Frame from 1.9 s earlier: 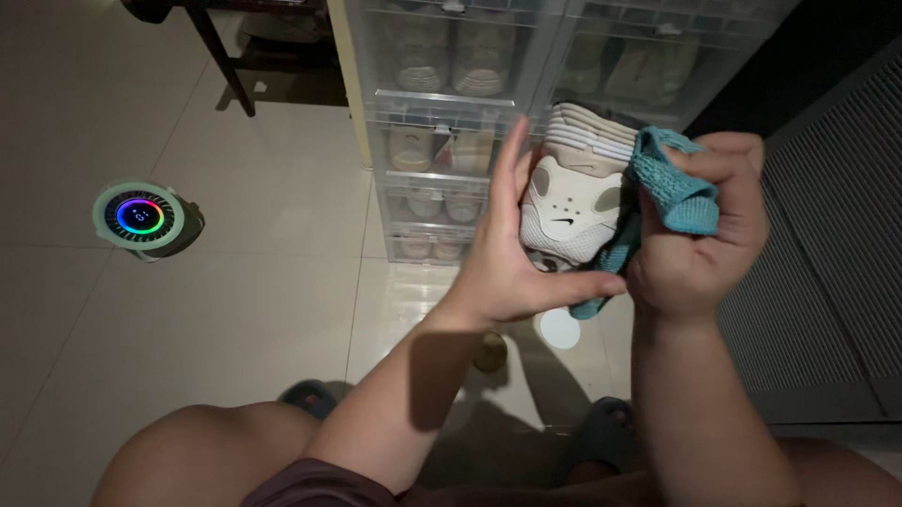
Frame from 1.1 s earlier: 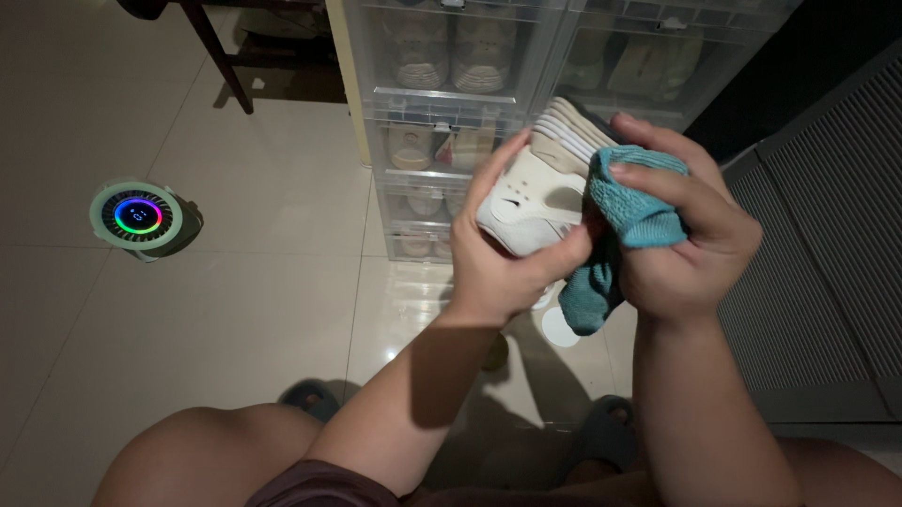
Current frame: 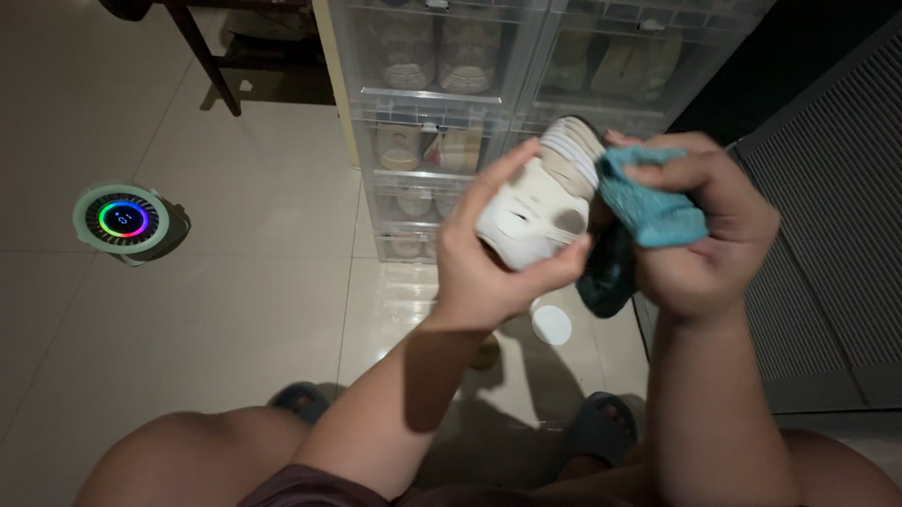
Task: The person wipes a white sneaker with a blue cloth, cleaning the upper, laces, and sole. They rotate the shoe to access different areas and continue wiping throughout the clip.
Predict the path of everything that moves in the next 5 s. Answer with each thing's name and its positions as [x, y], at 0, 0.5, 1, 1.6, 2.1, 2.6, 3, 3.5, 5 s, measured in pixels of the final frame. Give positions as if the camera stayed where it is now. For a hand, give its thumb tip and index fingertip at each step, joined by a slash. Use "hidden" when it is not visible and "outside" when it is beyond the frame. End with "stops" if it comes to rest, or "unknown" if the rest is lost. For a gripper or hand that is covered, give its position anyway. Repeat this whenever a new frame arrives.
white and beige sneaker: [544, 194] [544, 200] [552, 198] [566, 199] [555, 185] [536, 162] [535, 159] [549, 169] [553, 256]
blue cloth: [641, 211] [631, 196] [640, 193] [655, 236] [629, 207] [592, 216] [577, 217] [643, 206] [572, 299]
left hand: [586, 250]/[534, 153] [582, 248]/[536, 157] [587, 250]/[544, 149] [593, 265]/[542, 151] [568, 262]/[523, 118] [485, 157]/[479, 107] [525, 195]/[513, 126] [502, 181]/[480, 112] [526, 239]/[512, 223]
right hand: [624, 190]/[628, 178] [619, 177]/[619, 160] [619, 187]/[623, 164] [616, 252]/[626, 213] [599, 201]/[613, 177] [564, 216]/[568, 189] [573, 221]/[575, 172] [623, 194]/[627, 174] [566, 284]/[583, 281]

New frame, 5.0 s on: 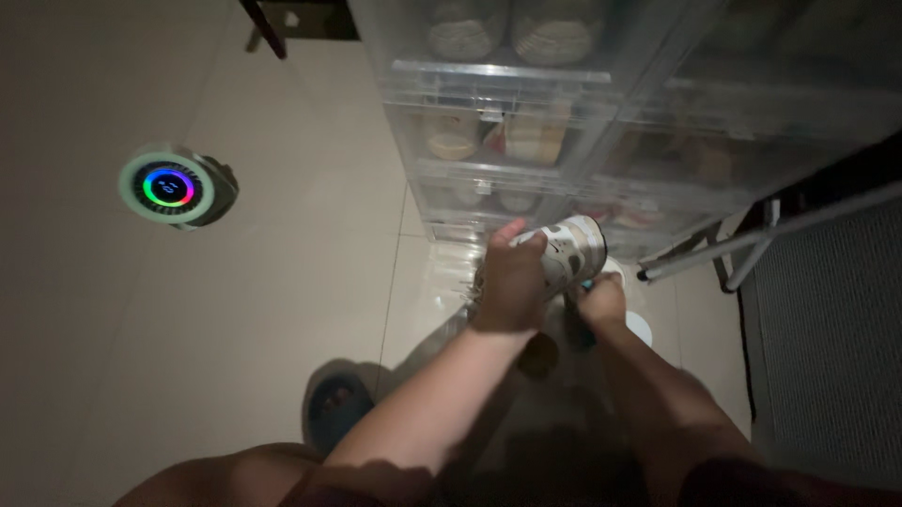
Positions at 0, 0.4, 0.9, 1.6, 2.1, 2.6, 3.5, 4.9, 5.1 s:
white and beige sneaker: [567, 252] [543, 233] [527, 211] [522, 181] [528, 177] [526, 165] [565, 161] [570, 173] [524, 178]
blue cloth: [582, 296] [563, 271] [566, 262] [608, 203] [639, 210] [589, 212] [670, 244] [683, 249] [621, 266]
left hand: [540, 234]/[526, 218] [513, 215]/[498, 200] [496, 196]/[484, 182] [490, 171]/[469, 147] [504, 175]/[478, 132] [521, 204]/[499, 150] [554, 237]/[523, 175] [490, 194]/[470, 134] [453, 184]/[435, 140]
right hand: [576, 281]/[594, 279] [554, 273]/[565, 270] [576, 236]/[578, 243] [629, 160]/[600, 162] [656, 147]/[620, 153] [578, 225]/[571, 178] [621, 275]/[638, 197] [686, 247]/[685, 209] [605, 274]/[617, 216]

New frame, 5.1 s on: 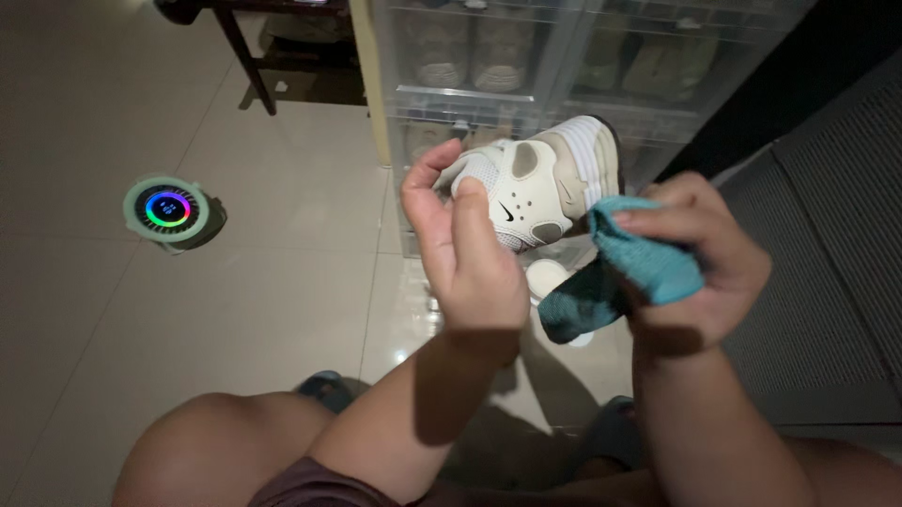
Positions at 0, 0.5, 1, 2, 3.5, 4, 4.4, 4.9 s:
white and beige sneaker: [538, 180] [517, 166] [516, 164] [537, 183] [534, 179] [551, 194] [569, 203] [558, 200]
blue cloth: [631, 265] [559, 259] [576, 268] [564, 284] [575, 281] [655, 264] [697, 234] [679, 241]
left hand: [470, 184]/[453, 142] [480, 199]/[469, 173] [483, 213]/[473, 186] [480, 206]/[477, 180] [490, 197]/[489, 175] [488, 186]/[487, 156] [498, 186]/[498, 154] [538, 199]/[512, 172]
right hand: [616, 272]/[628, 217] [540, 250]/[561, 220] [547, 240]/[574, 233] [541, 280]/[560, 258] [539, 296]/[543, 253] [661, 254]/[647, 218] [723, 199]/[722, 168] [655, 249]/[661, 203]

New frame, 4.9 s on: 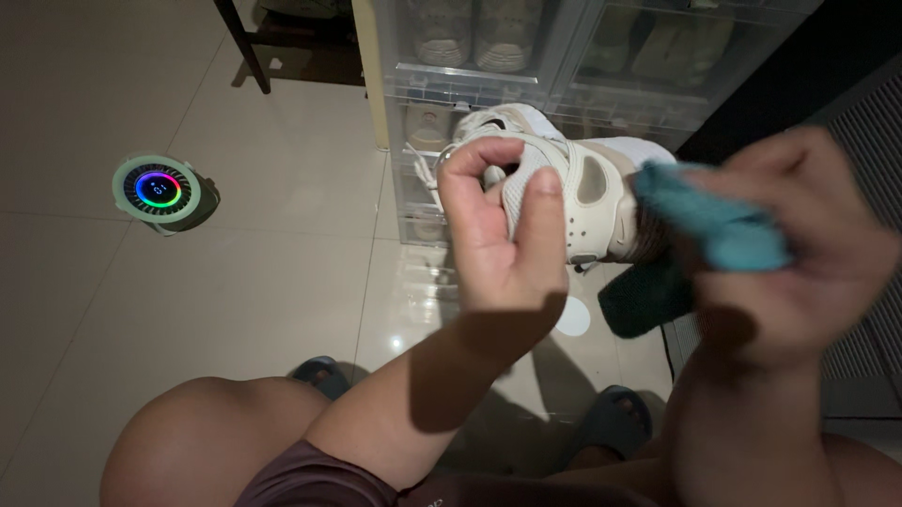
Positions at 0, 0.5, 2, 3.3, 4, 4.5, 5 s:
white and beige sneaker: [571, 186] [524, 152] [533, 157] [544, 161] [568, 162] [557, 168] [536, 164]
blue cloth: [698, 232] [595, 224] [610, 216] [555, 255] [566, 258] [633, 267] [654, 215]
left hand: [550, 184]/[522, 154] [544, 198]/[516, 167] [537, 190]/[522, 171] [493, 177]/[481, 151] [521, 189]/[515, 160] [495, 164]/[490, 138] [476, 142]/[470, 120]
right hand: [671, 240]/[680, 191] [601, 221]/[613, 215] [604, 224]/[607, 192] [549, 243]/[560, 234] [553, 258]/[562, 223] [643, 227]/[642, 198] [699, 166]/[720, 155]

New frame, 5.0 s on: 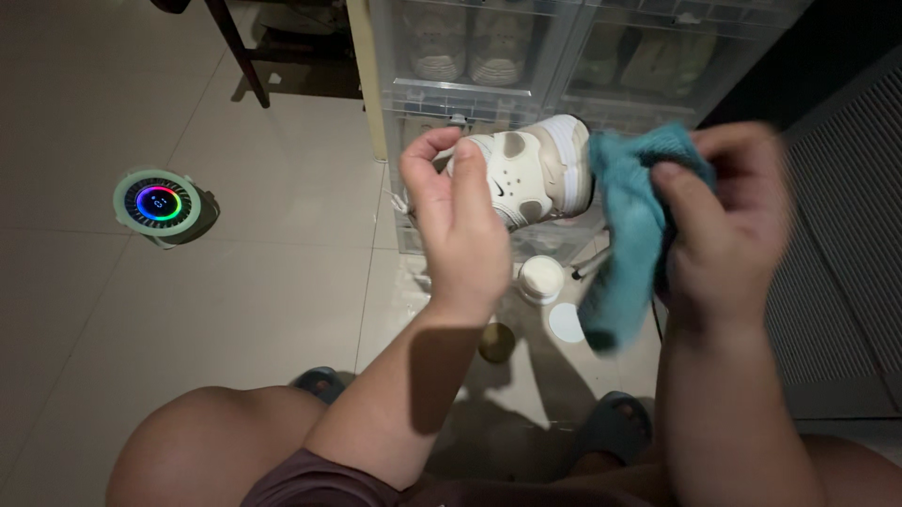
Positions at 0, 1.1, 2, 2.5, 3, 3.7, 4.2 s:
white and beige sneaker: [521, 172] [547, 177] [554, 181] [545, 181] [521, 163] [533, 176] [532, 174]
blue cloth: [634, 218] [580, 240] [607, 217] [647, 252] [589, 215] [604, 226] [642, 266]
left hand: [464, 152]/[458, 132] [512, 188]/[510, 168] [521, 199]/[521, 171] [491, 178]/[477, 151] [493, 189]/[469, 159] [510, 199]/[491, 178] [474, 168]/[451, 141]
right hand: [673, 171]/[693, 161] [547, 275]/[571, 267] [579, 228]/[596, 222] [746, 203]/[708, 224] [580, 226]/[596, 215] [609, 226]/[620, 211] [710, 182]/[696, 171]

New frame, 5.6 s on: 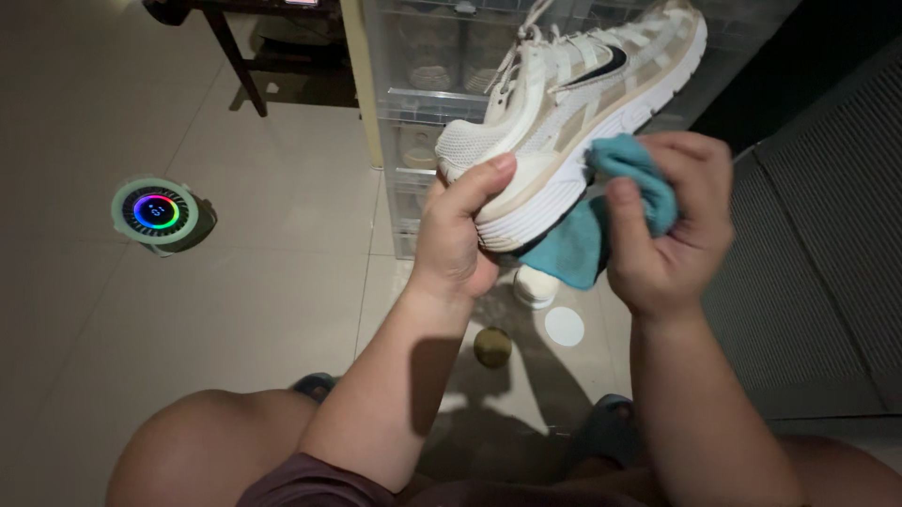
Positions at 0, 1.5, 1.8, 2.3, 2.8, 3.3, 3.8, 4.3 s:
white and beige sneaker: [564, 120] [656, 142] [650, 143] [657, 130] [655, 130] [646, 127] [634, 130] [598, 142]
blue cloth: [606, 204] [705, 175] [697, 165] [702, 164] [677, 175] [745, 204] [637, 217] [606, 232]
left hand: [504, 159]/[520, 124] [556, 222]/[541, 188] [561, 231]/[537, 194] [568, 232]/[542, 196] [570, 231]/[544, 194] [535, 197]/[536, 169] [527, 182]/[531, 172] [517, 156]/[541, 151]
right hand: [609, 185]/[624, 160] [712, 161]/[722, 125] [703, 154]/[713, 121] [699, 158]/[713, 123] [676, 172]/[685, 143] [780, 168]/[806, 147] [637, 200]/[651, 171] [602, 216]/[608, 191]

